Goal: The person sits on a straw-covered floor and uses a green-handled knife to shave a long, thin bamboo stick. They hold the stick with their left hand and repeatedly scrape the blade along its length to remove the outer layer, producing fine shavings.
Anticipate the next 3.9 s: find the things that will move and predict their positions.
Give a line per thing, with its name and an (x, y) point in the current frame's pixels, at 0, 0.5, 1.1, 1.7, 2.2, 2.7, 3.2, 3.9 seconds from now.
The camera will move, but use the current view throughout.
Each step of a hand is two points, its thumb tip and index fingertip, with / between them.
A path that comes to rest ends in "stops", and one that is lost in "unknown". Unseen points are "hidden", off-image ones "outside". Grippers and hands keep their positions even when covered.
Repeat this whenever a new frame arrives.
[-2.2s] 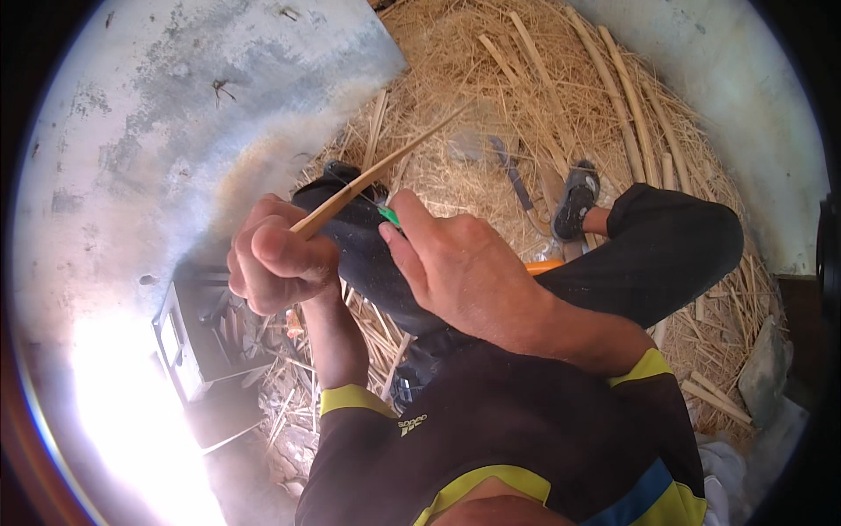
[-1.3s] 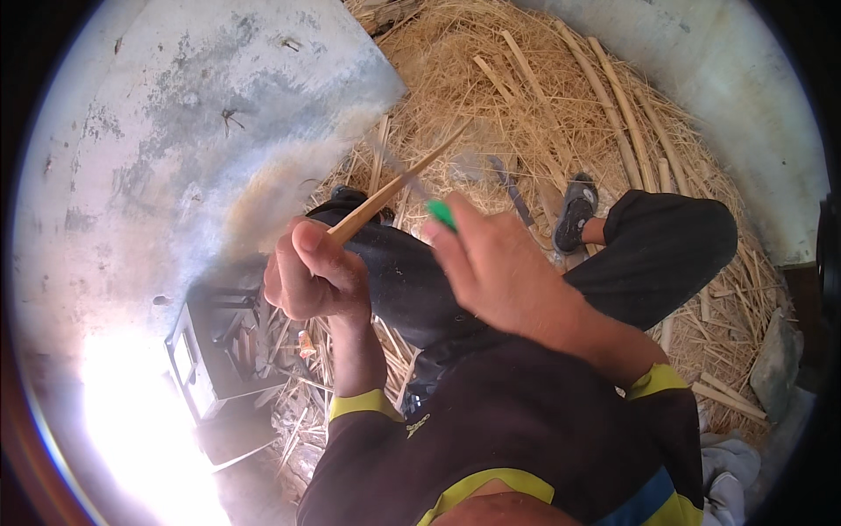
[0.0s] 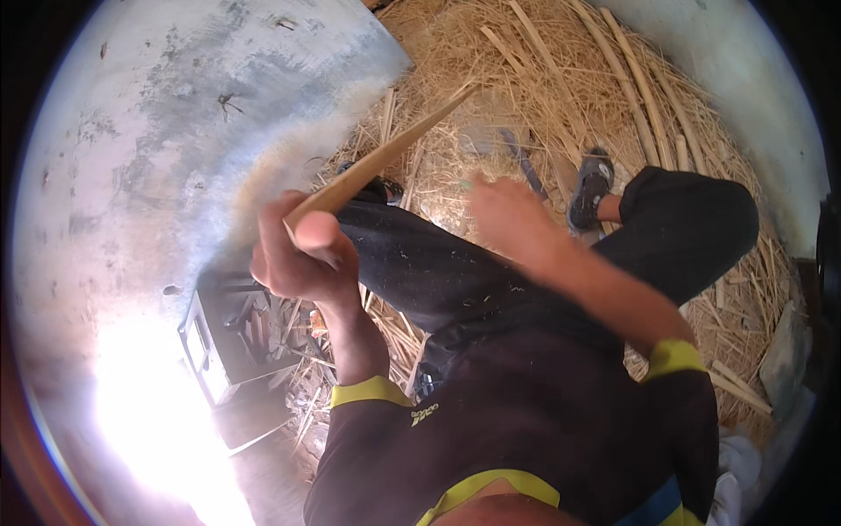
long thin bamboo stick: (381, 158) (401, 163) (421, 166) (403, 191) (395, 203) (392, 207) (405, 205) (409, 208)
green-handled knife: (465, 185) (405, 219) (448, 188) (438, 209) (407, 253) (444, 221) (510, 207) (458, 232)
left hand: (335, 218)/(310, 212) (385, 225)/(346, 200) (404, 218)/(363, 206) (249, 315)/(304, 300) (272, 300)/(313, 284) (293, 310)/(307, 282) (378, 363)/(321, 293) (395, 385)/(321, 297)
right hand: (474, 207)/(484, 199) (419, 249)/(440, 236) (451, 201)/(467, 191) (439, 227)/(460, 215) (422, 269)/(443, 255) (446, 236)/(463, 227) (513, 215)/(520, 209) (462, 248)/(482, 242)

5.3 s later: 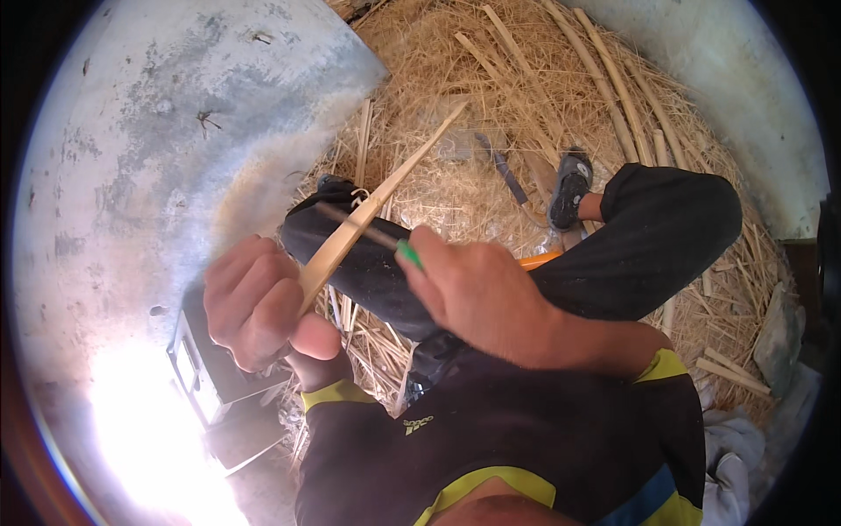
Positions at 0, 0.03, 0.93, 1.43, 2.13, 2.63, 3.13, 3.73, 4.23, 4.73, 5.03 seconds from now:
long thin bamboo stick: (376, 201) (377, 203) (387, 199) (388, 197) (387, 199) (358, 192) (358, 197) (364, 194) (362, 192) (350, 189) (365, 202)
green-handled knife: (402, 247) (394, 261) (408, 257) (412, 259) (399, 249) (373, 240) (416, 204) (403, 216) (369, 215) (453, 192) (379, 262)
left hand: (352, 369)/(289, 289) (351, 369)/(290, 290) (360, 392)/(295, 302) (347, 397)/(288, 295) (356, 383)/(293, 293) (216, 280)/(267, 270) (226, 275)/(270, 268) (238, 287)/(271, 266) (228, 275)/(260, 273) (212, 252)/(252, 243) (317, 351)/(288, 281)
right hand: (411, 265)/(433, 260) (405, 273)/(428, 267) (419, 277)/(441, 266) (427, 268)/(446, 257) (412, 268)/(432, 257) (382, 252)/(404, 245) (411, 219)/(431, 213) (410, 227)/(435, 220) (385, 225)/(406, 213) (451, 205)/(465, 199) (397, 281)/(416, 266)

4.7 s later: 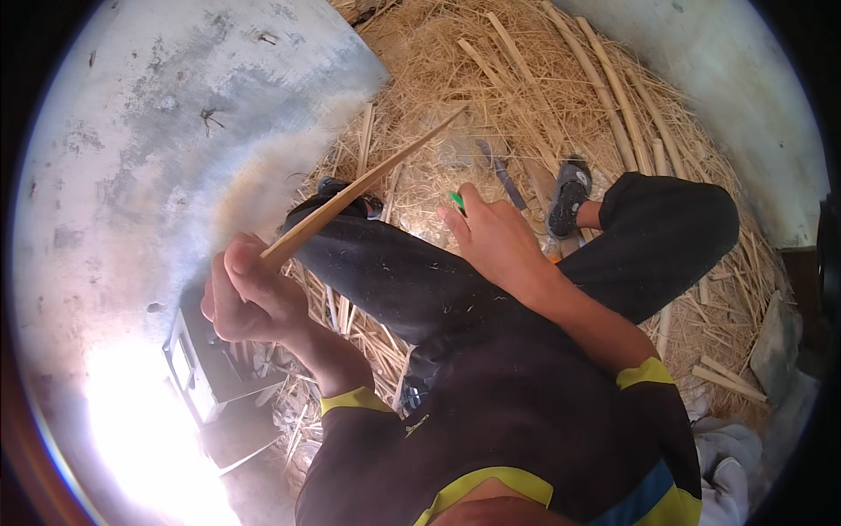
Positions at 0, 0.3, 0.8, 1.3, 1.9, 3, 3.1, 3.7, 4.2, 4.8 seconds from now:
long thin bamboo stick: (355, 189) (371, 202) (376, 200) (374, 191) (356, 203) (353, 204) (357, 195) (354, 190) (353, 193) (346, 193)
green-handled knife: (455, 197) (381, 263) (385, 252) (415, 208) (360, 266) (368, 245) (429, 189) (402, 208) (403, 206) (402, 183)
left hand: (217, 246)/(256, 240) (320, 345)/(292, 278) (333, 360)/(293, 281) (275, 331)/(272, 275) (237, 285)/(274, 272) (252, 268)/(275, 262) (252, 260)/(271, 256) (208, 265)/(263, 265) (211, 269)/(269, 271) (204, 268)/(262, 266)
right hand: (452, 209)/(466, 204) (398, 282)/(417, 268) (410, 265)/(427, 252) (420, 221)/(434, 215) (379, 279)/(399, 267) (389, 247)/(409, 236) (428, 202)/(446, 196) (399, 222)/(417, 215) (403, 218)/(418, 215) (405, 190)/(418, 190)

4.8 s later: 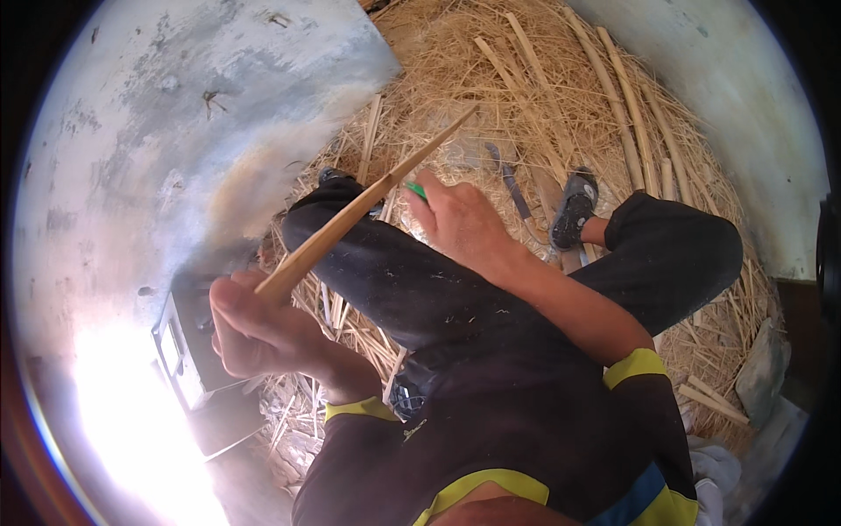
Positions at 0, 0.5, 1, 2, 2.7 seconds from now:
long thin bamboo stick: (360, 206) (352, 225) (388, 244) (370, 241) (351, 241)
green-handled knife: (413, 188) (377, 259) (377, 309) (388, 271) (437, 215)
left hand: (202, 287)/(264, 279) (263, 315)/(284, 294) (384, 399)/(313, 310) (379, 379)/(293, 306) (355, 294)/(283, 267)
right hand: (415, 197)/(428, 197) (398, 276)/(391, 246) (395, 332)/(434, 323) (407, 301)/(427, 285) (442, 234)/(463, 221)

